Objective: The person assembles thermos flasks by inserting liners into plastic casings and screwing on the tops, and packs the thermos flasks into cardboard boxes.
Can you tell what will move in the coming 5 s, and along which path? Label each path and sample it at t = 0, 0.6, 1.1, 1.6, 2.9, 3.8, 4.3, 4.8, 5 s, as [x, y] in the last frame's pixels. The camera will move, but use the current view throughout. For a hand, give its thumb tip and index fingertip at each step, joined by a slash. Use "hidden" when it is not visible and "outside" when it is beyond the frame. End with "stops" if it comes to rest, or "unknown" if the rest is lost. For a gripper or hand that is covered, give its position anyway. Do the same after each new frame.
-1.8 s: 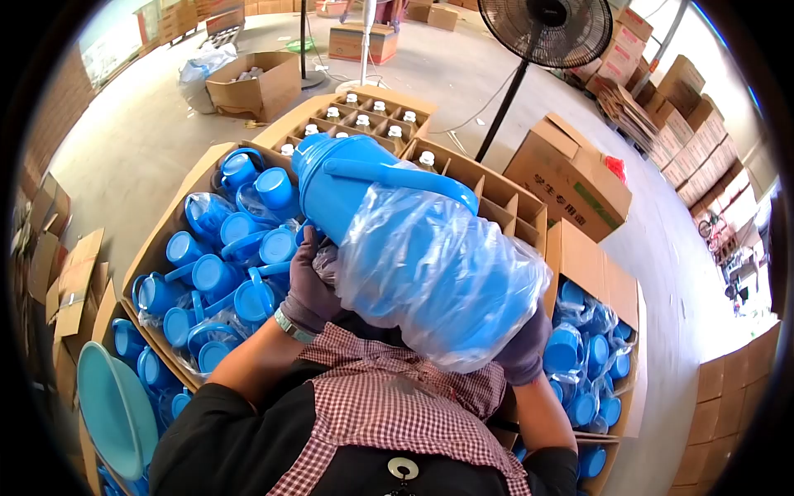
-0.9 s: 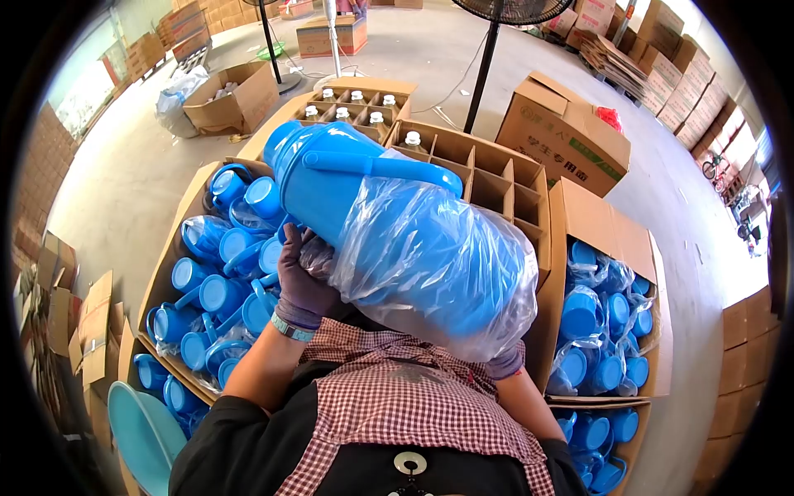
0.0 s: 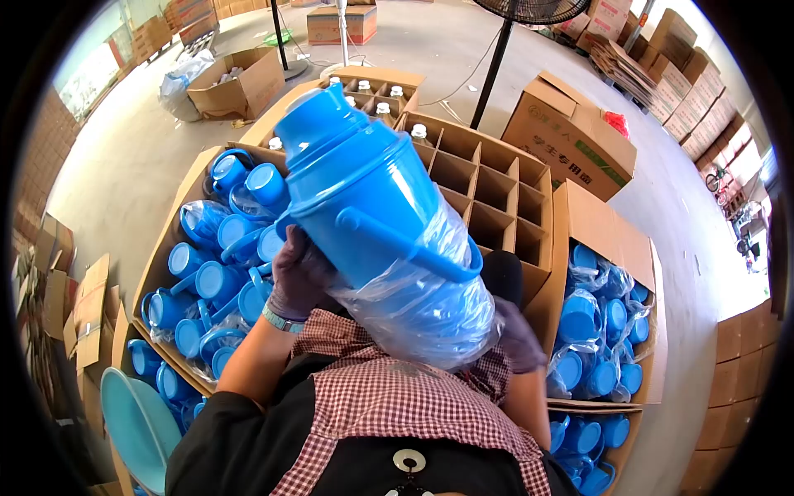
blue thermos flask in plastic bag: [387, 236] [447, 327] [449, 354] [233, 205] [270, 156] [304, 210] [299, 206] stops
blue thermos casing in plastic bag: [272, 263] [272, 263] [272, 263] [272, 263] [272, 263] [272, 263] [276, 246] [194, 262] [310, 358]
blue thermos screw top: hidden hidden hidden hidden hidden [286, 250] [284, 248] [275, 197] [391, 219]
blue cup lid: [272, 243] [272, 243] [272, 243] [272, 243] [284, 243] [316, 190] stops
left hand: [278, 234]/[317, 218] [320, 277]/[377, 252] [395, 303]/[402, 288] unknown
right hand: [484, 305]/[475, 294] [519, 342]/[508, 276] [458, 446]/[480, 352] [266, 149]/[236, 43] [257, 152]/[245, 126] [337, 165]/[336, 152] [287, 262]/[296, 253] [304, 65]/[315, 46] [601, 158]/[588, 89]

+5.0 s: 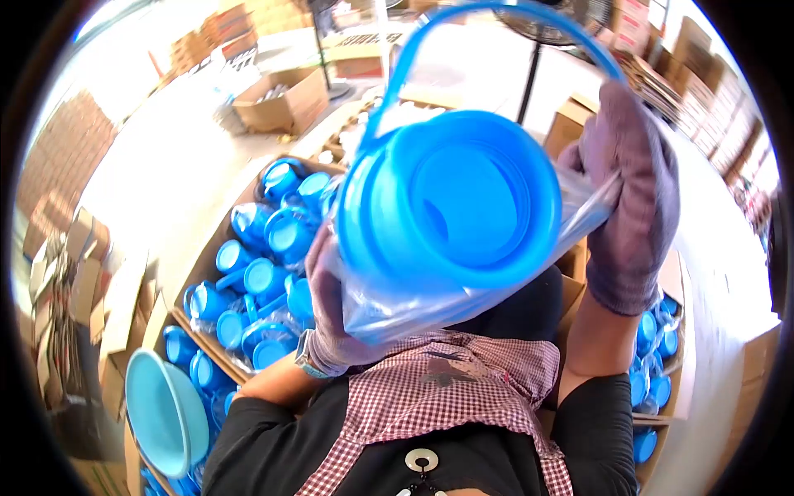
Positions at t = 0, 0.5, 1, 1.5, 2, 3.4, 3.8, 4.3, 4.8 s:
blue thermos casing in plastic bag: [416, 260] [455, 309] [492, 280] [481, 255] [481, 278] stops
blue thermos screw top: [453, 205] [487, 220] [517, 207] [496, 196] [495, 216] [494, 186] [401, 159] [405, 169] [424, 176]
silver glass liner with white stopper: [460, 156] [460, 156] [460, 156] [460, 156] [460, 156] [460, 156] [461, 156] [472, 132] [526, 137]
left hand: [403, 314]/[333, 224] [464, 188]/[472, 175] [419, 289]/[431, 279] [454, 184]/[474, 190] [480, 194]/[475, 184] [474, 144]/[489, 157] [385, 148]/[405, 142] [386, 146]/[399, 140] [447, 134]/[465, 138]
right hand: [603, 142]/[592, 97] [567, 340]/[594, 283] [537, 258]/[555, 226] [511, 230]/[523, 193] [525, 234]/[525, 224] [536, 168]/[518, 160] [462, 145]/[464, 135] [477, 118]/[487, 100] [546, 48]/[538, 45]

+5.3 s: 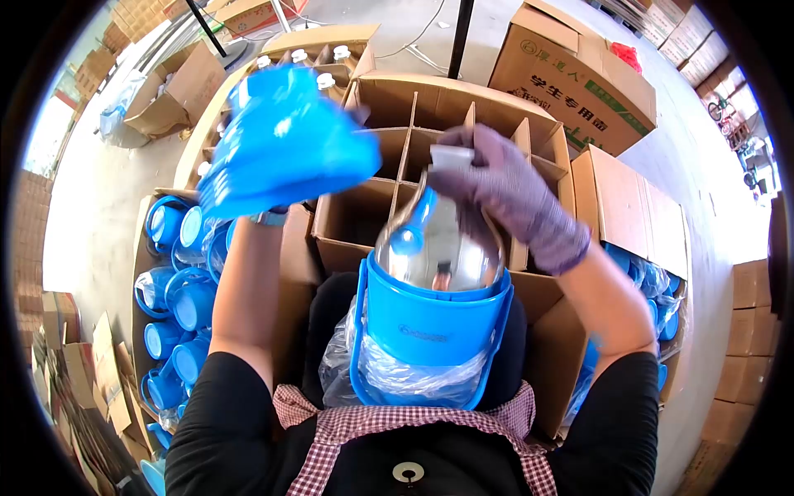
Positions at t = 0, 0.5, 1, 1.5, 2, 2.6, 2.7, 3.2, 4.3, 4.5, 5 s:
blue thermos casing in plastic bag: [428, 341] [428, 341] [418, 349] [418, 363] [414, 349] [382, 426] [412, 391] [442, 410] [438, 423] [443, 408] [424, 398]
blue thermos screw top: [285, 143] [457, 234] [448, 234] [449, 254] [440, 266] outside [506, 414] [503, 491] outside outside outside
silver glass liner with white stopper: [440, 242] [441, 225] [441, 208] [441, 188] [444, 301] outside outside [565, 478] outside outside outside
left hand: [276, 125]/[319, 107] [422, 194]/[474, 188] [410, 185]/[458, 190] [440, 214]/[449, 190] [404, 209]/[454, 202] [328, 364]/[355, 276] [363, 458]/[339, 357] [395, 489]/[382, 426] outside/[382, 451] [382, 494]/[385, 428] [331, 444]/[339, 404]
right hand: [430, 177]/[443, 151] [522, 219]/[517, 200] [463, 208]/[461, 173] [506, 237]/[466, 182] [425, 256]/[449, 185] outside [538, 375]/[545, 341] outside/[547, 495] outside outside/[481, 483] outside

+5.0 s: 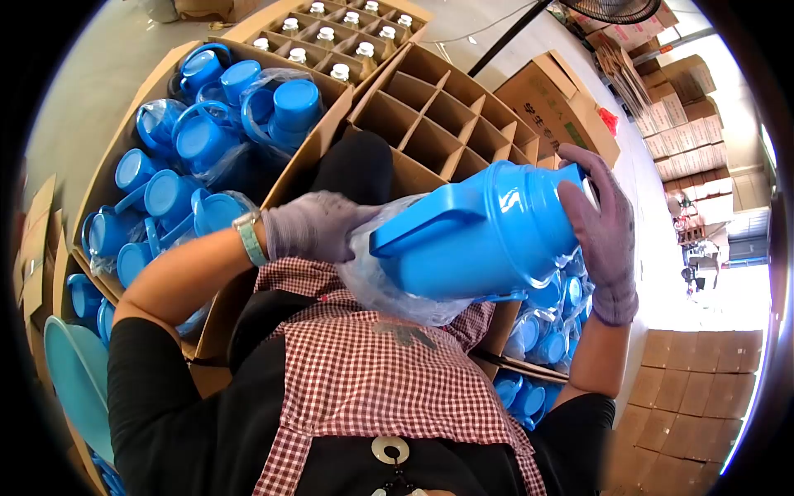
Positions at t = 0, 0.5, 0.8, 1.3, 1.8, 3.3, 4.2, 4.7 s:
blue thermos casing in plastic bag: [428, 248] [430, 276] [455, 279] [507, 244] [481, 203] [454, 190] [404, 242] [316, 149]
blue thermos screw top: [536, 221] [518, 266] [507, 248] [489, 44] [412, 33] [354, 48] [478, 232] [498, 63]
silver glass liner with white stopper: [588, 195] [551, 254] [520, 220] hidden hidden hidden [508, 233] [575, 29]
left hand: [363, 246]/[394, 198] [368, 300]/[396, 226] [380, 273]/[386, 206] [322, 139]/[381, 130] [339, 143]/[386, 132] [315, 150]/[366, 135] [372, 273]/[379, 200] [221, 79]/[219, 6]
right hand: [558, 186]/[570, 150] [476, 349]/[620, 165] [532, 339]/[640, 234] [537, 320]/[564, 316] [496, 270]/[511, 248] [502, 244]/[502, 230] [453, 270]/[460, 235] [477, 198]/[505, 101]

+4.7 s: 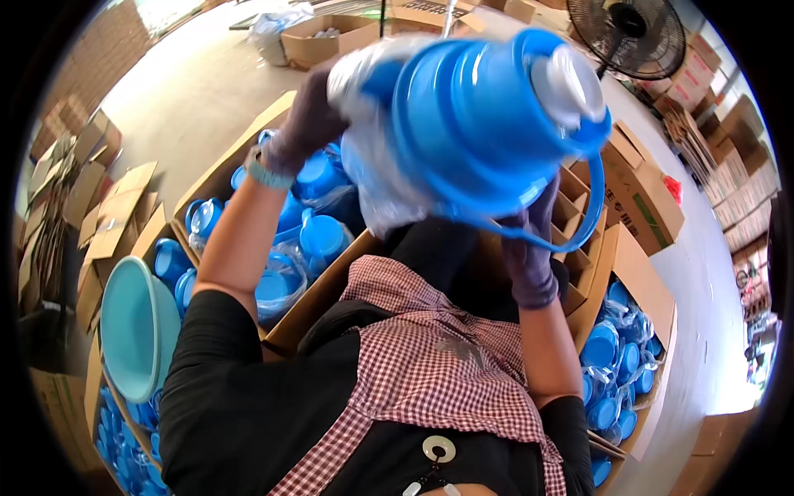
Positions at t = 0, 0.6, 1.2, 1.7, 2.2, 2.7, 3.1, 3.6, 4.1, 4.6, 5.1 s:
blue thermos casing in plastic bag: [428, 149] [361, 197] [316, 208] [348, 185] [348, 222] [346, 203] [358, 208] stops
blue thermos screw top: [509, 112] [374, 156] [259, 169] [349, 131] [352, 205] [374, 190] [370, 191] [359, 178] hidden hidden hidden
silver glass liner with white stopper: [567, 87] [377, 148] [219, 167] [331, 114] [346, 212] [361, 192] [360, 193] hidden hidden hidden hidden
blue cup lid: [599, 351] [599, 351] [599, 351] [599, 351] [599, 351] [599, 351] [602, 347] [384, 186] [354, 196] stops
cardboard box with dividers: [558, 223] [558, 223] [558, 223] [558, 223] [558, 223] [558, 223] [558, 223] [558, 223] [558, 223] [535, 175] [602, 138]
left hand: [368, 115]/[365, 70] [353, 133]/[360, 131] [303, 179]/[309, 174] [350, 158]/[357, 153] [361, 182]/[370, 174] [352, 205]/[355, 188] [357, 192]/[362, 177] [345, 153]/[340, 141] [352, 245]/[341, 232] [450, 204]/[463, 188] [479, 134]/[484, 128]
right hand: [515, 198]/[539, 145] [366, 200]/[406, 170] [392, 186]/[391, 186] [365, 191]/[387, 155] [339, 218]/[357, 174] [579, 274]/[594, 260] [601, 359]/[621, 335] [385, 173]/[399, 165] [384, 165]/[391, 152] [548, 278]/[553, 274] [619, 254]/[630, 248]

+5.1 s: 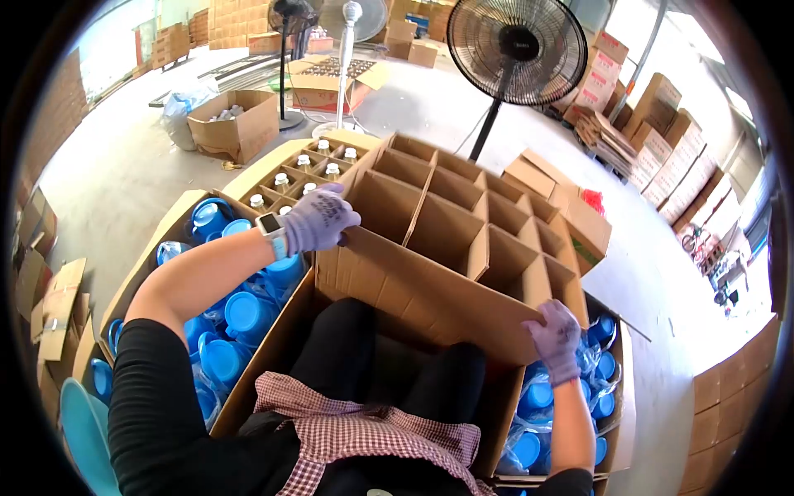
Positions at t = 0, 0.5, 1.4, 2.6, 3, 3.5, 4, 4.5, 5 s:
cardboard box with dividers: [457, 236] [394, 148] [187, 219] [232, 239] [336, 227] [306, 260] [307, 289] [237, 271] hidden
flat cardboard sheet: hidden hidden hidden [163, 409] [447, 417] [352, 298] hidden hidden hidden
left hand: [338, 240]/[343, 232] [267, 408]/[229, 379] [183, 338]/[169, 311] [137, 453]/[90, 378] [217, 371]/[236, 295] [154, 389]/[170, 298] [183, 327]/[150, 316] [105, 327]/[110, 312] unknown

